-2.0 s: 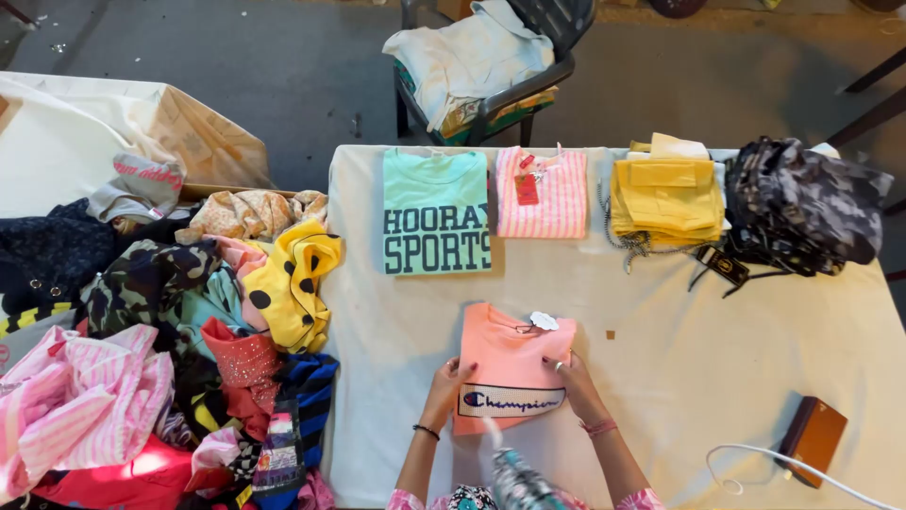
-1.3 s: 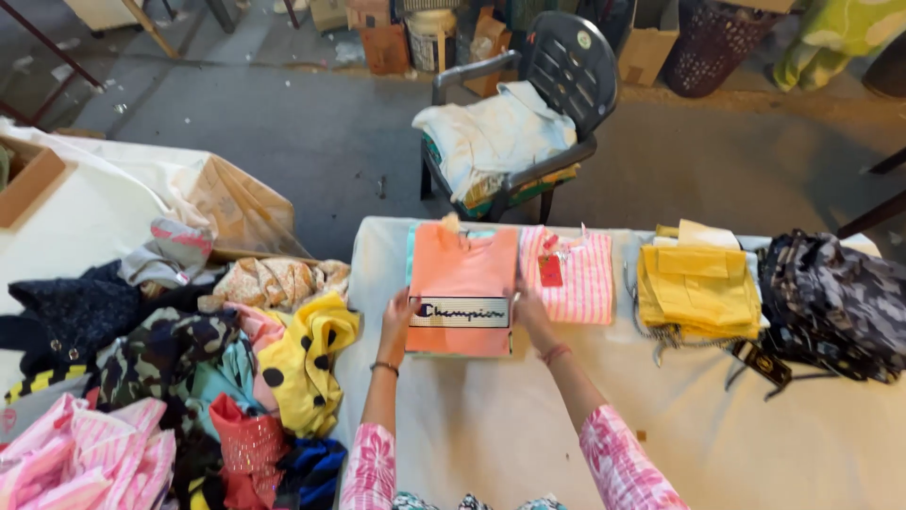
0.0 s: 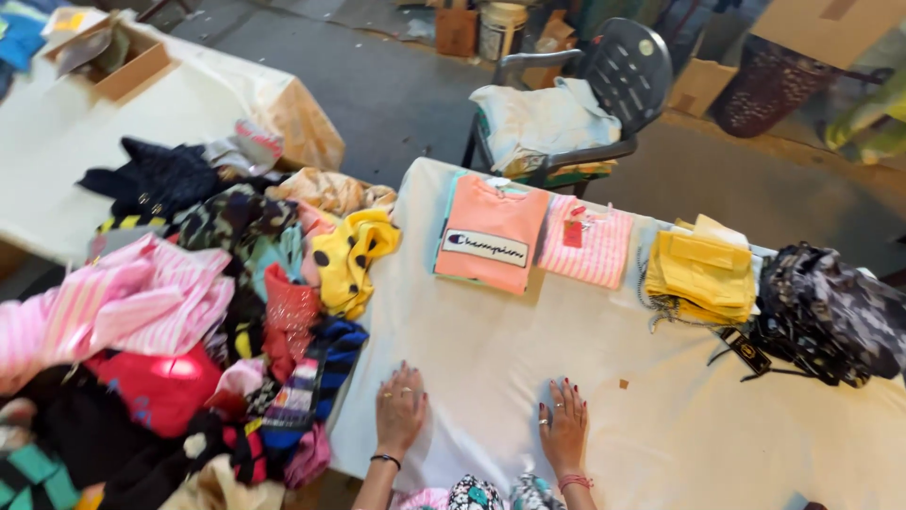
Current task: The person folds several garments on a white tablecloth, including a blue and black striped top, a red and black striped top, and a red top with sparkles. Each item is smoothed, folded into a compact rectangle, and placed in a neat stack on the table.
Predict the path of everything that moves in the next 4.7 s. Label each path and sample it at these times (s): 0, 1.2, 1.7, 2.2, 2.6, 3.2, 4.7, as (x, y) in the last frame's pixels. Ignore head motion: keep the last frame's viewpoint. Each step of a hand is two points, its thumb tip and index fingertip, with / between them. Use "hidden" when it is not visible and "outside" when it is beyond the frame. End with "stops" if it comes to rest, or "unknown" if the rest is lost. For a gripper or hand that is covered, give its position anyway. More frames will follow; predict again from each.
blue and black striped top: (311, 380) (306, 391) (480, 405) (485, 406) (491, 372) (511, 375) (536, 369)
left hand: (421, 392)/(412, 367) (345, 364)/(336, 356) (546, 451)/(553, 409) (427, 404)/(403, 377) (420, 356)/(415, 346) (425, 411)/(414, 390) (489, 348)/(487, 330)
right hand: (543, 405)/(553, 379) (544, 421)/(554, 396) (543, 438)/(557, 410) (568, 419)/(597, 410) (608, 389)/(612, 384) (600, 461)/(612, 446) (631, 389)/(633, 382)

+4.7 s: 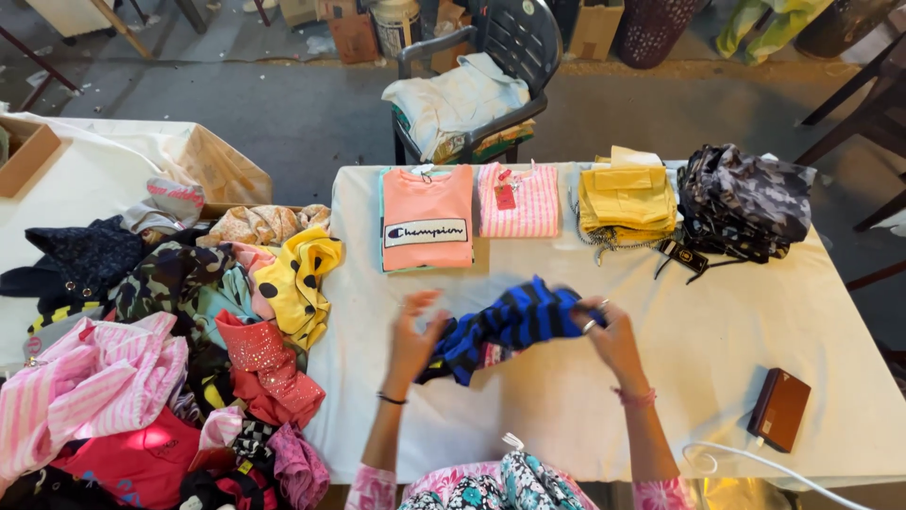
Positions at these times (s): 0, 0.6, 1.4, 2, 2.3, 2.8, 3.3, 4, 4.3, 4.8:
blue and black striped top: (503, 326) (501, 369) (532, 377) (509, 270) (490, 316) (483, 342) (494, 350) (468, 332) (384, 305) (453, 330)
left hand: (442, 312)/(436, 297) (504, 413)/(501, 399) (440, 405)/(442, 391) (402, 302)/(422, 271) (409, 387)/(425, 369) (418, 423)/(420, 403) (446, 392)/(440, 383) (336, 323)/(340, 315) (296, 388)/(293, 370) (472, 423)/(481, 428)
right hand: (580, 312)/(580, 306) (588, 390)/(588, 381) (630, 365)/(635, 361) (624, 302)/(623, 295) (580, 374)/(579, 369) (555, 398)/(561, 380) (510, 429)/(500, 413) (548, 307)/(540, 299) (513, 261)/(508, 249) (562, 307)/(560, 304)

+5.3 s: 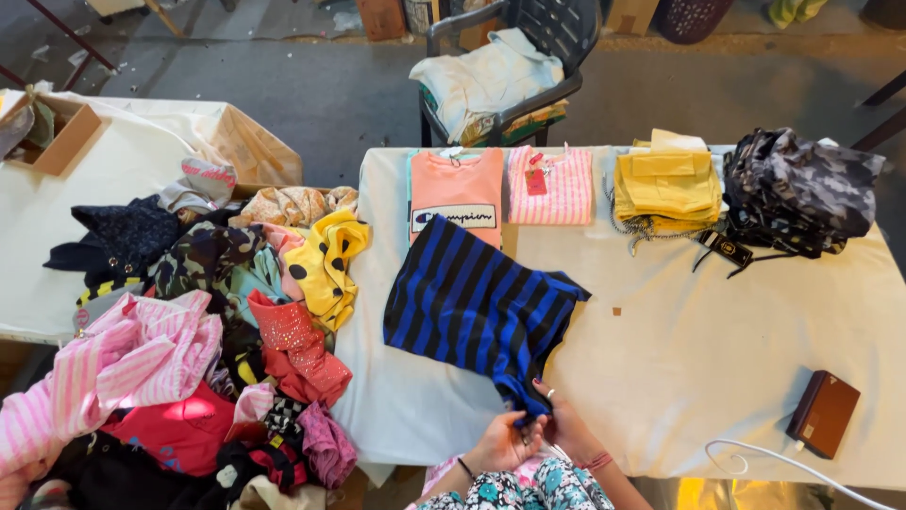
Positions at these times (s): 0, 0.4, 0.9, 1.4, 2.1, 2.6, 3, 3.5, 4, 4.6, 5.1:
blue and black striped top: (478, 312) (488, 325) (523, 354) (536, 268) (517, 328) (519, 337) (525, 333) (521, 330) (522, 320) (522, 337) (521, 347)
left hand: (524, 411)/(542, 418) (451, 349)/(468, 343) (420, 347)/(430, 354) (416, 301)/(425, 293) (422, 382)/(423, 385) (421, 377)/(408, 370) (451, 277)/(437, 272) (445, 262)/(434, 263) (440, 259)/(432, 258) (435, 275)/(433, 271) (421, 290)/(425, 282)
right hand: (538, 385)/(534, 402) (569, 395)/(555, 392) (636, 357)/(623, 356) (677, 306)/(669, 298) (616, 385)/(615, 386) (618, 399)/(643, 386) (578, 368)/(592, 341) (583, 252)/(580, 227) (578, 242)/(581, 233) (589, 266)/(589, 257) (604, 304)/(600, 295)

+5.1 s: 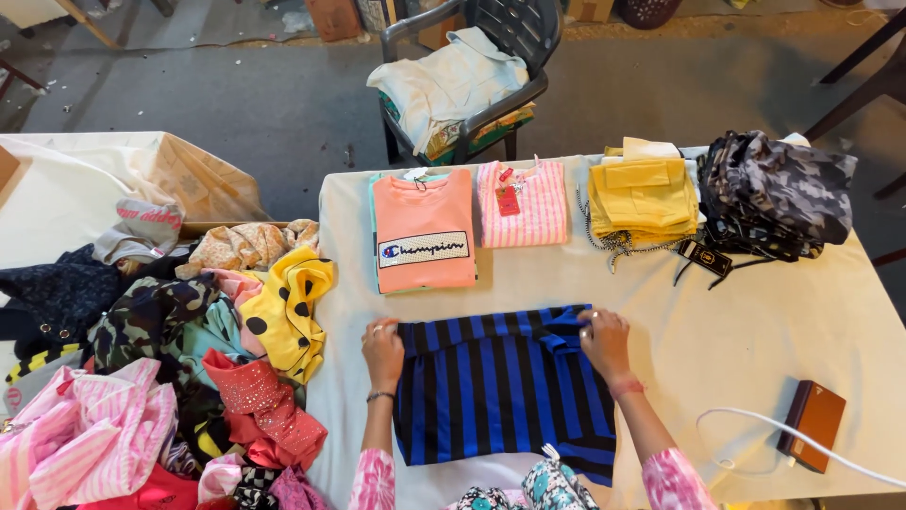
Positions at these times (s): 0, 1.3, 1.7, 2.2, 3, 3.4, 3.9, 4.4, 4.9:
blue and black striped top: (503, 387) (489, 382) (487, 384) (493, 382) (506, 384) (504, 374) stops
left hand: (391, 333)/(394, 324) (456, 360)/(430, 333) (501, 397)/(484, 374) (594, 471)/(592, 448) (428, 470)/(424, 453) (410, 435)/(406, 428) (412, 407)/(407, 404) (409, 403)/(404, 402) (419, 384)/(396, 384)
right hand: (585, 331)/(580, 322) (542, 364)/(547, 331) (563, 389)/(585, 363) (586, 410)/(585, 406) (609, 444)/(632, 439) (615, 425)/(612, 428) (615, 407)/(619, 400) (565, 420)/(574, 388) (567, 419)/(577, 388)

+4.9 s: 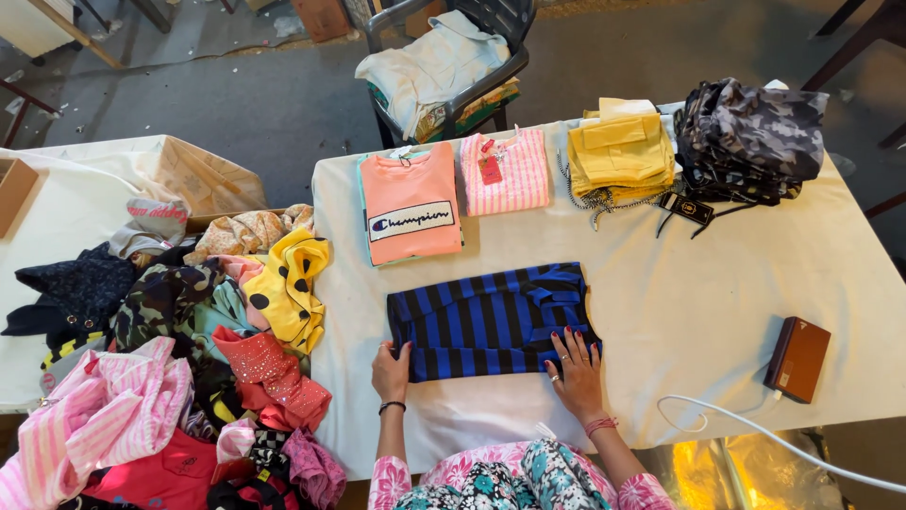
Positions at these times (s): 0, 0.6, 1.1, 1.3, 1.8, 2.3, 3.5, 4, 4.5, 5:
blue and black striped top: (490, 323) (491, 322) (491, 320) (490, 322) (489, 325) (524, 319) (533, 317) (538, 316) (532, 313) (530, 316)
left hand: (409, 343)/(388, 345) (399, 326)/(391, 328) (406, 308)/(380, 317) (409, 312)/(387, 324) (409, 316)/(393, 316) (496, 296)/(480, 292) (495, 282)/(492, 277) (500, 288)/(490, 267) (533, 320)/(519, 288) (562, 369)/(565, 343)
right hand: (547, 362)/(554, 333) (546, 359)/(554, 331) (547, 359)/(554, 330) (546, 359)/(554, 331) (568, 358)/(581, 333) (624, 354)/(655, 337) (560, 288)/(579, 276) (571, 269)/(582, 260) (541, 304)/(548, 275) (557, 287)/(555, 267)

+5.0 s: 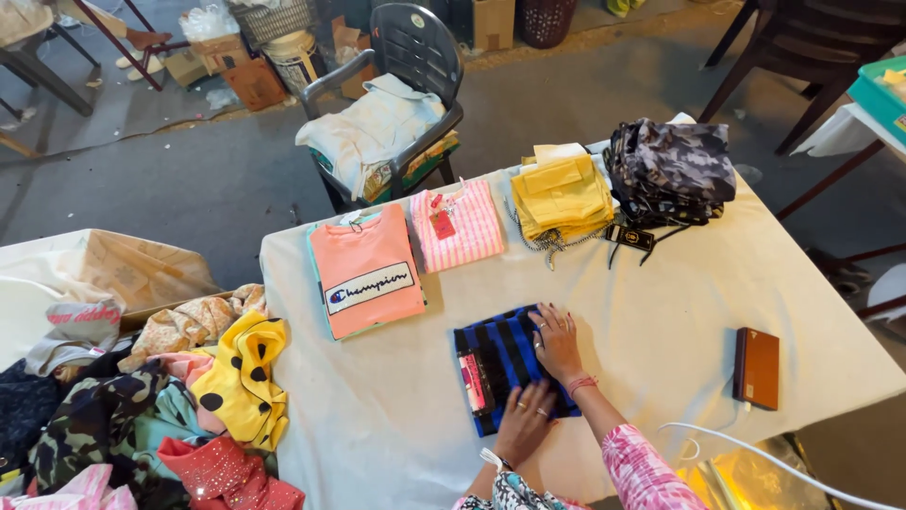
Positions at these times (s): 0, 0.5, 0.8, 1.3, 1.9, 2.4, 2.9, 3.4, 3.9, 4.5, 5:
blue and black striped top: (512, 368) (515, 369) (522, 378) (465, 424) (469, 414) (430, 380) (349, 284) (338, 242) (334, 241) (343, 258) (343, 258)
left hand: (553, 420)/(552, 392) (561, 403)/(567, 398) (505, 408)/(510, 398) (412, 398)/(420, 390) (430, 390)/(409, 380) (401, 385)/(406, 374) (319, 308)/(321, 300) (367, 292)/(329, 274) (343, 300)/(335, 284) (385, 374)/(356, 360) (394, 436)/(368, 418)
right hand: (534, 334)/(529, 314) (538, 323)/(544, 312) (559, 339)/(556, 323) (544, 361)/(520, 361) (507, 364)/(512, 356) (481, 351)/(476, 336) (420, 275)/(415, 264) (416, 264)/(422, 248) (404, 273)/(393, 270) (457, 365)/(450, 338) (490, 395)/(482, 368)

